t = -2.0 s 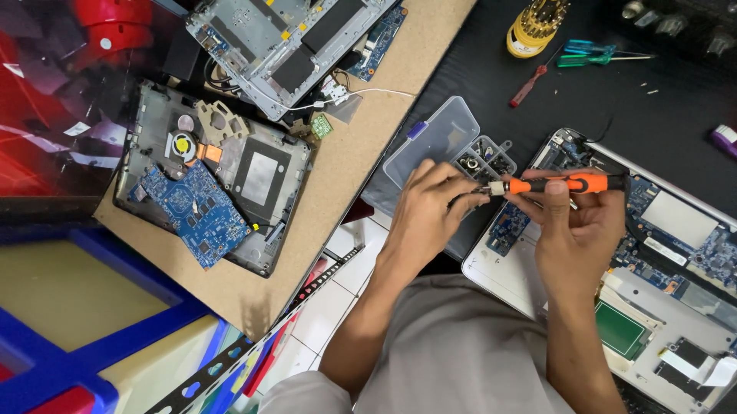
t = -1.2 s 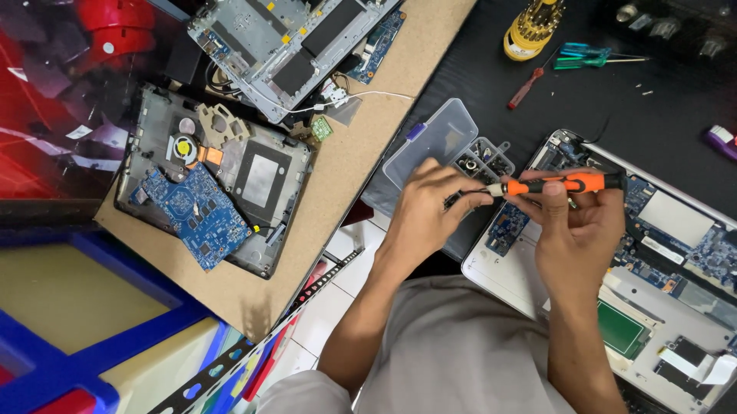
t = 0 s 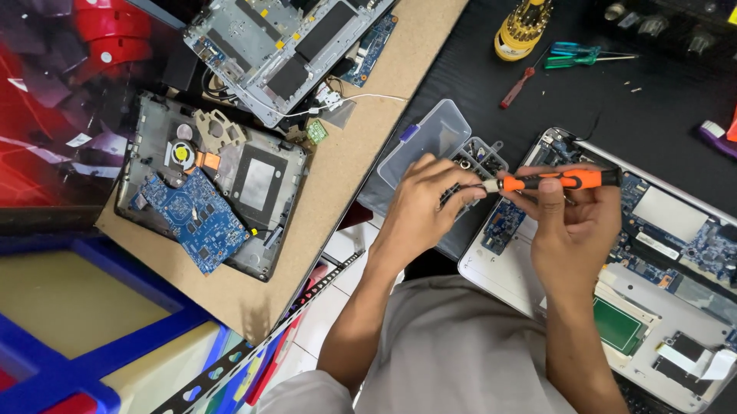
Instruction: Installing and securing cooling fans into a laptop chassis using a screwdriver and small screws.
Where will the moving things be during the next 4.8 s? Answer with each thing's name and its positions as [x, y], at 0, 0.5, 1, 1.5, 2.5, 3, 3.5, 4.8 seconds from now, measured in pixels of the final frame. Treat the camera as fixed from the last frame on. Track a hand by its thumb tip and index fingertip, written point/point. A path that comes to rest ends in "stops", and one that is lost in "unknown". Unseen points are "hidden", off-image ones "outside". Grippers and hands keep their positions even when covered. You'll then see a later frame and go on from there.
orange and black screwdriver: [549, 181] [568, 185] [552, 177] [556, 176] [551, 179] [574, 173] [568, 174] outside
small screw: hidden hidden hidden hidden [477, 197] [480, 196] hidden [606, 250]
left hand: [480, 189]/[477, 188] [483, 198]/[480, 180] [480, 190]/[478, 177] [484, 198]/[484, 179] [485, 204]/[488, 197] [476, 199]/[486, 197] [480, 197]/[476, 185] [601, 261]/[593, 242]
right hand: [550, 177]/[557, 171] [568, 180]/[578, 180] [546, 173]/[559, 168] [558, 171]/[564, 169] [558, 174]/[554, 175] [584, 167]/[580, 170] [578, 166]/[576, 174] outside

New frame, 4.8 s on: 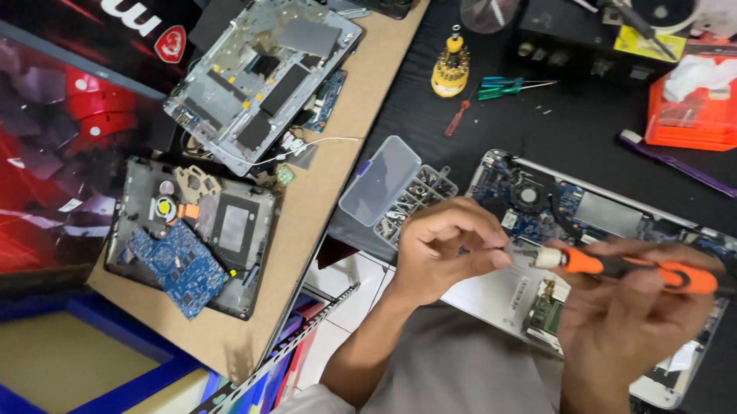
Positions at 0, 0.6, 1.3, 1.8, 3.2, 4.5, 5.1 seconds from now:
orange and black screwdriver: [628, 269] outside outside outside outside outside outside
small screw: [509, 248] [637, 264] [672, 271] hidden hidden hidden hidden
left hand: [508, 259]/[497, 243] [632, 268]/[629, 255] [669, 277]/[665, 265] [686, 294]/[692, 275] outside [730, 325]/outside [734, 335]/outside
right hand: [648, 273]/[656, 257] outside outside outside outside outside outside

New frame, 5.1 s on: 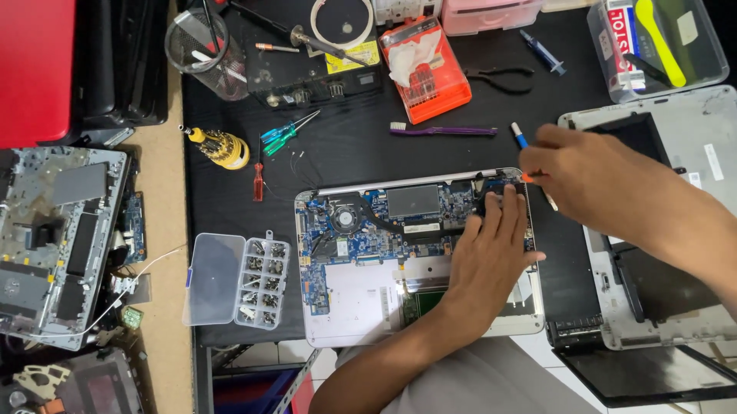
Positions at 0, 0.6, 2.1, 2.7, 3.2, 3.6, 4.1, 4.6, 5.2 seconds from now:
orange and black screwdriver: [536, 174] [534, 172] [537, 172] [538, 170] [539, 171] [561, 168] [642, 197] [594, 222] [586, 237]
left hand: [544, 254]/[520, 197] [544, 256]/[522, 199] [542, 258]/[523, 200] [543, 257]/[523, 199] [542, 256]/[523, 199] [540, 258]/[522, 200] [470, 200]/[505, 197] [505, 174]/[521, 180] [518, 162]/[523, 170]
right hand: [548, 177]/[546, 183] [537, 163]/[552, 164] [541, 170]/[533, 170] [537, 182]/[520, 155] [532, 171]/[531, 155] [549, 169]/[547, 159] [619, 180]/[628, 177] [601, 219]/[603, 224] [594, 229]/[594, 231]

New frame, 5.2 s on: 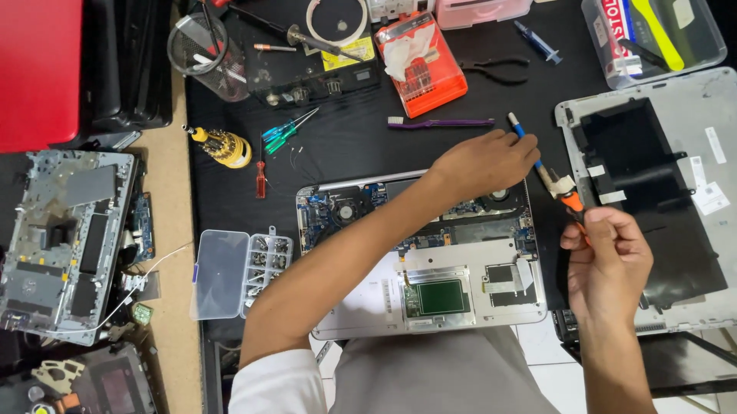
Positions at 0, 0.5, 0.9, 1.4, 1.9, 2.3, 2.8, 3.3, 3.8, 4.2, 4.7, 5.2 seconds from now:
orange and black screwdriver: [584, 222] [562, 236] [439, 273] [378, 281] [311, 250] [283, 251] [276, 253] [279, 249] [292, 234] [293, 234] [308, 228] [381, 227]
small screw: hidden hidden hidden hidden hidden hidden hidden hidden [260, 272] [254, 273] [272, 268] [285, 277]
left hand: [515, 151]/[520, 159] [373, 188]/[366, 201] [240, 300]/[236, 302] [242, 288]/[242, 290] [256, 274]/[257, 268] [254, 289]/[254, 284] [255, 290]/[255, 280] [256, 288]/[251, 275] [260, 280]/[259, 275] [254, 282]/[254, 274] [259, 290]/[249, 275] [294, 279]/[276, 280]
right hand: [592, 214]/[592, 216] [569, 228]/[574, 243] [436, 271]/[441, 269] [373, 285]/[381, 272] [308, 251]/[320, 229] [284, 258]/[290, 230] [273, 261]/[277, 231] [272, 250]/[288, 223] [285, 235]/[307, 210] [286, 232]/[310, 210] [301, 225]/[324, 201] [376, 223]/[407, 197]

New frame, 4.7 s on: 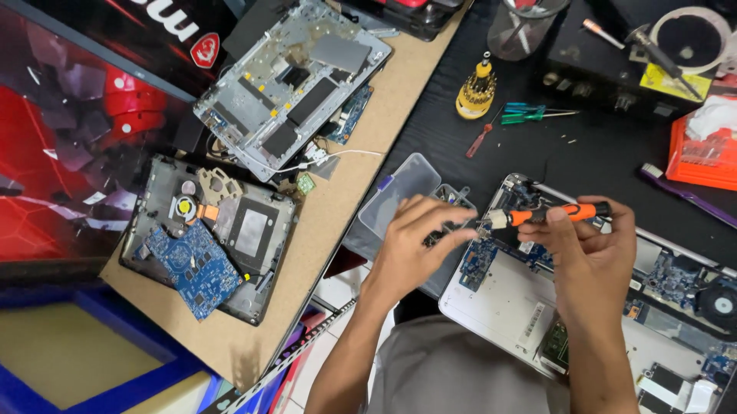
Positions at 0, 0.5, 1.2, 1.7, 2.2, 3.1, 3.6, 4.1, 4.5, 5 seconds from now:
orange and black screwdriver: [548, 214] [669, 265] outside outside [680, 380] [701, 392] [710, 381] [736, 412] outside outside
small screw: [476, 224] [557, 250] [683, 292] hidden hidden hidden hidden hidden hidden hidden
left hand: [474, 238]/[472, 219] [558, 255]/[552, 247] [679, 292]/[681, 284] [684, 329]/[692, 327] [671, 354]/[691, 369] [675, 385]/[682, 387] [676, 365]/[669, 349] [680, 370]/[694, 372] [709, 383]/[724, 381] [701, 360]/[704, 339]
right hand: [554, 208]/[582, 201] [681, 260]/[724, 256] outside outside [706, 378]/[666, 366] [696, 361]/[677, 378] [716, 370]/[673, 376] [725, 392]/outside [729, 396]/[732, 404] outside

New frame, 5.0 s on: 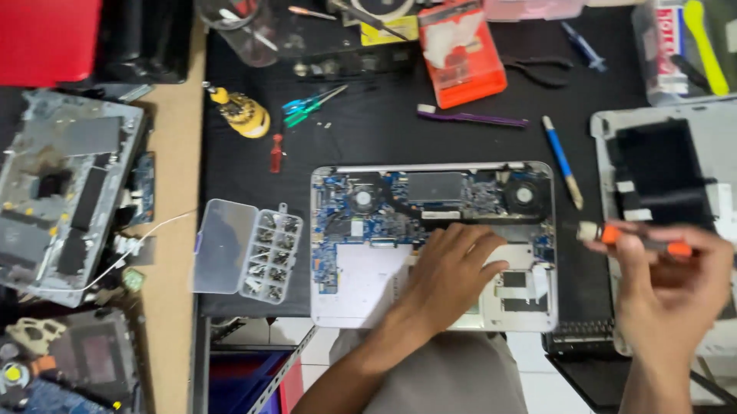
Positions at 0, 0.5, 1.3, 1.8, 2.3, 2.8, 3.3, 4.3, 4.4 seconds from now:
orange and black screwdriver: [645, 240] [626, 178] [620, 168] [668, 203] [696, 219] [702, 228] [698, 235] [598, 149] [598, 149]
small screw: hidden hidden hidden [562, 207] [578, 216] [573, 221] [577, 221] hidden hidden
left hand: [505, 265]/[503, 244] [549, 248]/[546, 198] [545, 222]/[537, 193] [550, 212]/[556, 203] [568, 225]/[565, 214] [566, 221]/[565, 216] [571, 224]/[569, 215] [561, 228]/[543, 182] [560, 228]/[543, 182]
right hand: [631, 236]/[658, 238] [607, 181]/[629, 169] [597, 174]/[619, 158] [629, 208]/[682, 190] [651, 217]/[714, 205] [657, 227]/[724, 218] [650, 230]/[715, 224] [569, 159]/[574, 155] [568, 162]/[576, 152]

